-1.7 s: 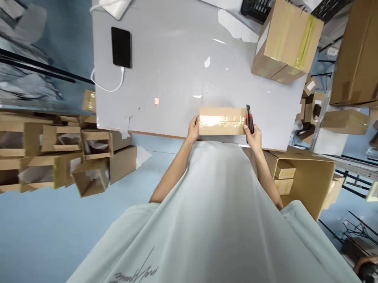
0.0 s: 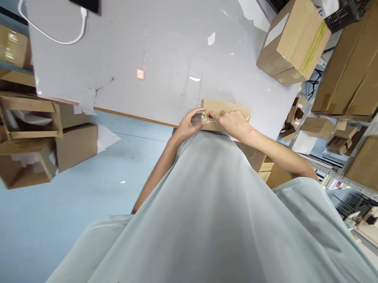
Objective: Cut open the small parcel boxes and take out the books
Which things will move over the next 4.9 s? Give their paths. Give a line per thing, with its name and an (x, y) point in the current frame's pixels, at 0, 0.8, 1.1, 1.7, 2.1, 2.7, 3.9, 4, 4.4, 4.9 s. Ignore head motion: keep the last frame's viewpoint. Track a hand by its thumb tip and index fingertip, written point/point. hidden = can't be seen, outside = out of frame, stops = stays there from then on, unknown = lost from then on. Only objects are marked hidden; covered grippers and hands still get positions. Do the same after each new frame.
small taped cardboard box: (226, 116) (227, 117) (220, 117) (228, 119) (237, 118) (240, 119) (241, 123) (240, 123) (239, 122) (238, 120)
red and black utility knife: (211, 116) (272, 126) (253, 123) (257, 122) (258, 122) (259, 125) (226, 134) (227, 133) (225, 143) (264, 125)
left hand: (207, 122)/(205, 110) (209, 122)/(205, 109) (201, 119)/(196, 106) (204, 118)/(200, 99) (216, 110)/(216, 106) (223, 107)/(224, 101) (224, 112)/(227, 107) (224, 111)/(227, 107) (223, 110)/(224, 105) (225, 106)/(222, 101)
right hand: (223, 120)/(212, 113) (274, 130)/(272, 127) (249, 124)/(247, 126) (254, 125)/(250, 119) (256, 124)/(255, 117) (256, 128)/(256, 120) (224, 146)/(230, 129) (225, 145)/(230, 129) (227, 156)/(227, 142) (257, 126)/(256, 129)

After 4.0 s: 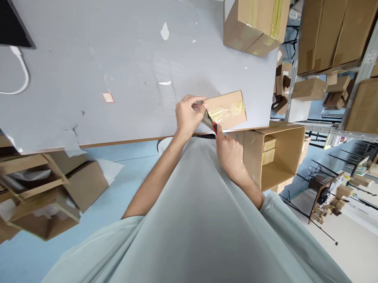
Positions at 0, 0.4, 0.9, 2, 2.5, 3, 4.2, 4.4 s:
small taped cardboard box: (226, 112) (224, 110) (223, 109) (217, 112) (218, 114) stops
red and black utility knife: (215, 127) (222, 138) (256, 106) (246, 122) (245, 119) (245, 124) (247, 138) (245, 134)
left hand: (205, 105)/(206, 100) (203, 104)/(203, 99) (203, 100)/(199, 94) (231, 106)/(231, 103) (233, 111)/(236, 108) (233, 113)/(236, 111) (235, 112)/(237, 110) (233, 110)/(233, 106)
right hand: (217, 138)/(217, 121) (223, 149)/(219, 135) (243, 109)/(244, 113) (238, 130)/(240, 121) (236, 134)/(245, 122) (237, 137)/(244, 127) (239, 148)/(244, 139) unknown

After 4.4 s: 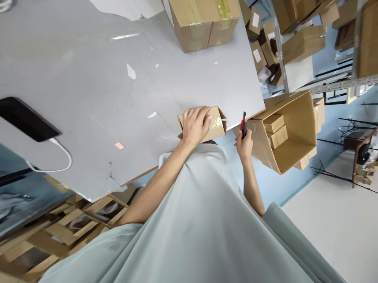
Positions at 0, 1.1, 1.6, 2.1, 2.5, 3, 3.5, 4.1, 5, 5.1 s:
small taped cardboard box: (203, 124) (155, 139) (138, 126) (124, 125) (141, 125) (143, 122) (141, 124) (141, 127) (144, 123) (144, 123)
red and black utility knife: (228, 137) (219, 117) stops
white translucent wrapping sheet: hidden hidden (157, 121) (157, 121) (157, 121) (157, 121) (157, 121) (157, 121) (167, 117) (167, 118)
left hand: (211, 116)/(212, 110) (125, 145)/(138, 149) (117, 126)/(129, 128) (138, 143)/(139, 145) (151, 150)/(136, 139) (152, 131)/(149, 119) (113, 144)/(105, 129) (116, 141)/(112, 128) (163, 127)/(168, 124) (166, 130)/(171, 129)

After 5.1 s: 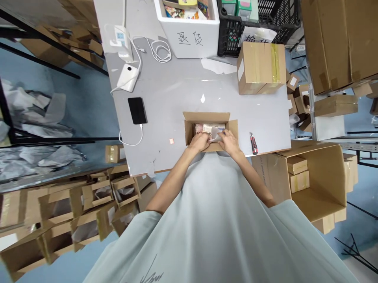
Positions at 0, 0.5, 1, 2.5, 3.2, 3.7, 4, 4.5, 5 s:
small taped cardboard box: (210, 131) (210, 131) (210, 131) (210, 131) (210, 131) (210, 131) (216, 139) stops
cream book with red and blue cover art: (207, 128) (207, 128) (207, 128) (208, 127) (210, 129) (209, 126) (214, 130) (216, 132) (215, 134)
white translucent wrapping sheet: (215, 133) (213, 136) (214, 134) (211, 135) (209, 135) (209, 133) (213, 139) (212, 138) (230, 132)
left hand: (209, 141)/(212, 141) (208, 136)/(212, 134) (209, 140)/(215, 136) (208, 139)/(209, 137) (211, 137)/(208, 132) (216, 137)/(211, 131) (214, 128)/(213, 131) (209, 137)/(212, 131) (208, 139)/(209, 139)
right hand: (220, 141)/(217, 134) (220, 141)/(217, 135) (221, 136)/(218, 136) (217, 138)/(215, 134) (218, 138)/(214, 137) (212, 140)/(210, 125) (218, 143)/(218, 141) (219, 143)/(216, 137) (237, 140)/(233, 131)

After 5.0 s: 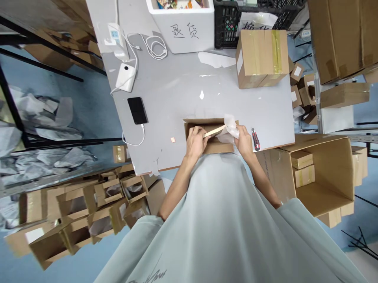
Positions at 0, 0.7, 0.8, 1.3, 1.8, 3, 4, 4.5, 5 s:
cream book with red and blue cover art: (214, 131) (188, 125) (182, 127) (193, 126) (214, 133) (225, 136) (202, 129) (186, 132) (197, 134)
white translucent wrapping sheet: (230, 128) (208, 135) (209, 135) hidden hidden hidden hidden hidden hidden
left hand: (208, 136)/(209, 136) (184, 134)/(182, 137) (177, 135)/(175, 139) (185, 132)/(183, 137) (194, 137)/(200, 137) unknown
right hand: (237, 136)/(233, 127) (212, 136)/(210, 130) (216, 138)/(215, 126) (203, 149)/(202, 129) (224, 137)/(222, 132) (235, 141)/(232, 137) (210, 143)/(206, 131) (207, 138)/(210, 122) (209, 142)/(214, 136)

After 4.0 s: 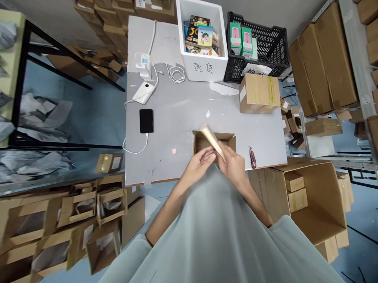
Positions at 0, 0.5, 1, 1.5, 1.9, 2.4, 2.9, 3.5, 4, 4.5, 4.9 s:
cream book with red and blue cover art: (213, 141) (199, 142) (207, 146) (216, 136) (220, 147) (218, 148) (218, 141) (221, 145) (209, 145) (218, 142) (218, 151)
left hand: (216, 155)/(216, 147) (186, 142)/(191, 146) (201, 145)/(201, 143) (220, 151)/(217, 145) (210, 149)/(205, 142) (213, 154)/(212, 156) (214, 159)/(215, 153) (208, 153)/(210, 151) (208, 152)/(204, 161) (221, 166)/(223, 157) (205, 155)/(206, 152)
right hand: (217, 155)/(214, 144) (217, 149)/(220, 136) (218, 153)/(221, 149) (206, 158)/(212, 143) (227, 150)/(223, 150) (224, 149)/(221, 148) (208, 155)/(214, 142) (229, 149)/(229, 153) (220, 150)/(223, 139) (217, 150)/(215, 149) (229, 151)/(221, 148)

